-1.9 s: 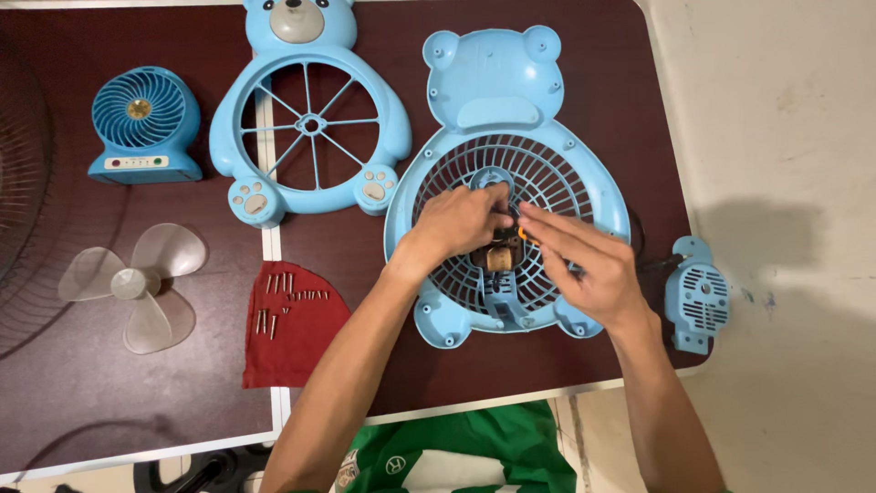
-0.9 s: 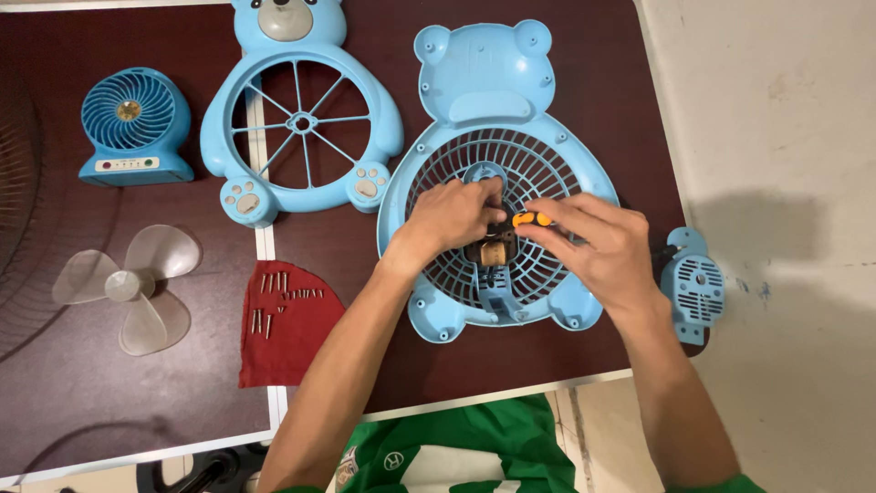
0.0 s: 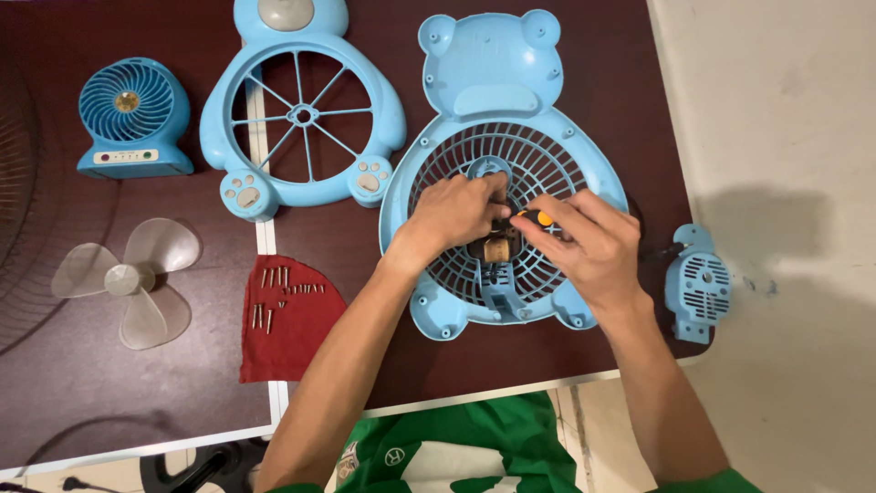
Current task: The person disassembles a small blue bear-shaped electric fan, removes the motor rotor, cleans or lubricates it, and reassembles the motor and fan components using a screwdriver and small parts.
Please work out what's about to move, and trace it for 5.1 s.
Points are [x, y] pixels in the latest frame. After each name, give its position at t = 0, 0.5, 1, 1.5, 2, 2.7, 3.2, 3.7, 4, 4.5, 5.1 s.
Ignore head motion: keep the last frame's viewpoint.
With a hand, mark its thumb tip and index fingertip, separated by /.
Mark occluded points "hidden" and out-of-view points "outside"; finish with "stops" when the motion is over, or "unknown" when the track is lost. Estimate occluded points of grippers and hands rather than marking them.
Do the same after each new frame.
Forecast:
orange and black screwdriver: [534, 218] [526, 219] [526, 216] [537, 212] [529, 215] [543, 214] [517, 250] [368, 315] [362, 316] [365, 311] [441, 312]
small metal screw: [270, 320] [270, 320] [270, 320] [270, 320] [270, 320] [270, 320] [270, 320] hidden hidden hidden [372, 321]
left hand: [505, 209]/[496, 200] [505, 210]/[499, 199] [503, 210]/[495, 202] [501, 210]/[494, 204] [501, 210]/[493, 205] [502, 210]/[492, 202] [434, 219]/[445, 210] [244, 342]/[240, 333] [249, 333]/[239, 323] [254, 330]/[247, 323] [342, 340]/[338, 329]
right hand: [519, 219]/[536, 200] [535, 229]/[523, 201] [512, 223]/[526, 196] [521, 217]/[535, 194] [538, 221]/[529, 182] [540, 211]/[556, 189] [541, 250]/[540, 225] [387, 316]/[381, 292] [376, 317]/[371, 293] [382, 312]/[375, 289] [473, 311]/[470, 284]

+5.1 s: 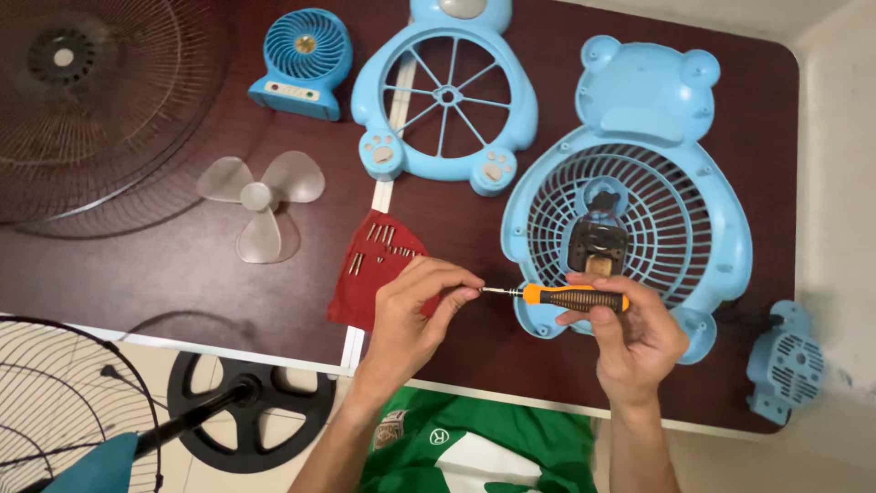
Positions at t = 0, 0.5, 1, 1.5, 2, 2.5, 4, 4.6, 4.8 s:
orange and black screwdriver: [564, 296] [619, 303] [692, 257] [666, 203] [645, 211] [637, 220] [628, 255] [605, 250] [606, 246]
blue bear-shaped rear fan housing with motor: [632, 197] [632, 197] [632, 197] [632, 197] [632, 197] [632, 197] [602, 208] stops
small metal screw: [486, 289] [533, 288] [594, 252] hidden hidden hidden hidden hidden hidden
left hand: [474, 291]/[475, 280] [534, 284]/[539, 276] [606, 254]/[621, 243] [603, 226]/[622, 184] [596, 221]/[622, 184] [572, 224]/[604, 193] [574, 240]/[564, 232] stops
right hand: [599, 302]/[599, 277] [653, 313]/[654, 290] [715, 266]/[734, 232] [662, 199]/[678, 165] [638, 214]/[651, 180] [628, 228]/[642, 197] [633, 272]/[639, 238] [611, 260]/[624, 234] [596, 254]/[637, 249]

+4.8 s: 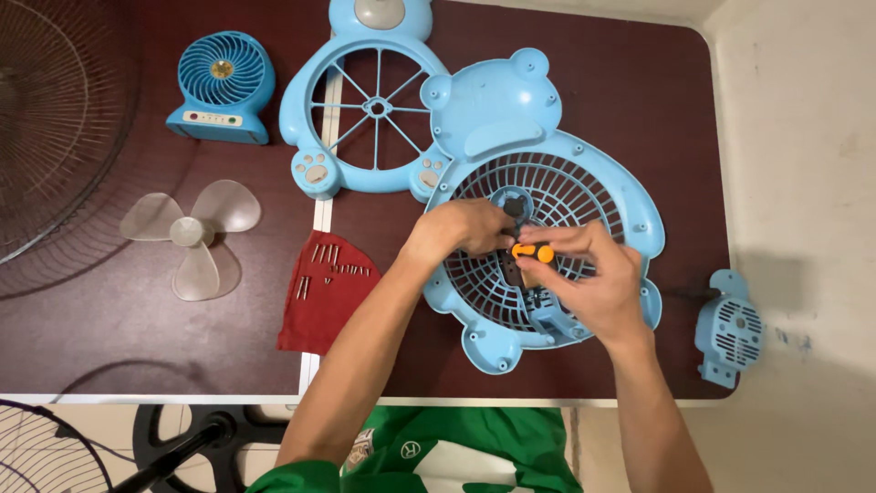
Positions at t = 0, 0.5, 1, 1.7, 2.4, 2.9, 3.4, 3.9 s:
left hand: [510, 246]/[507, 238] [511, 244]/[494, 249] [511, 247]/[502, 249] [510, 249]/[491, 255] stops
right hand: [522, 259]/[558, 250] [526, 263]/[527, 246] [528, 259]/[517, 240] [506, 268]/[521, 239] [513, 271]/[520, 248] [511, 270]/[520, 246] [520, 255]/[534, 244] [540, 280]/[520, 260]

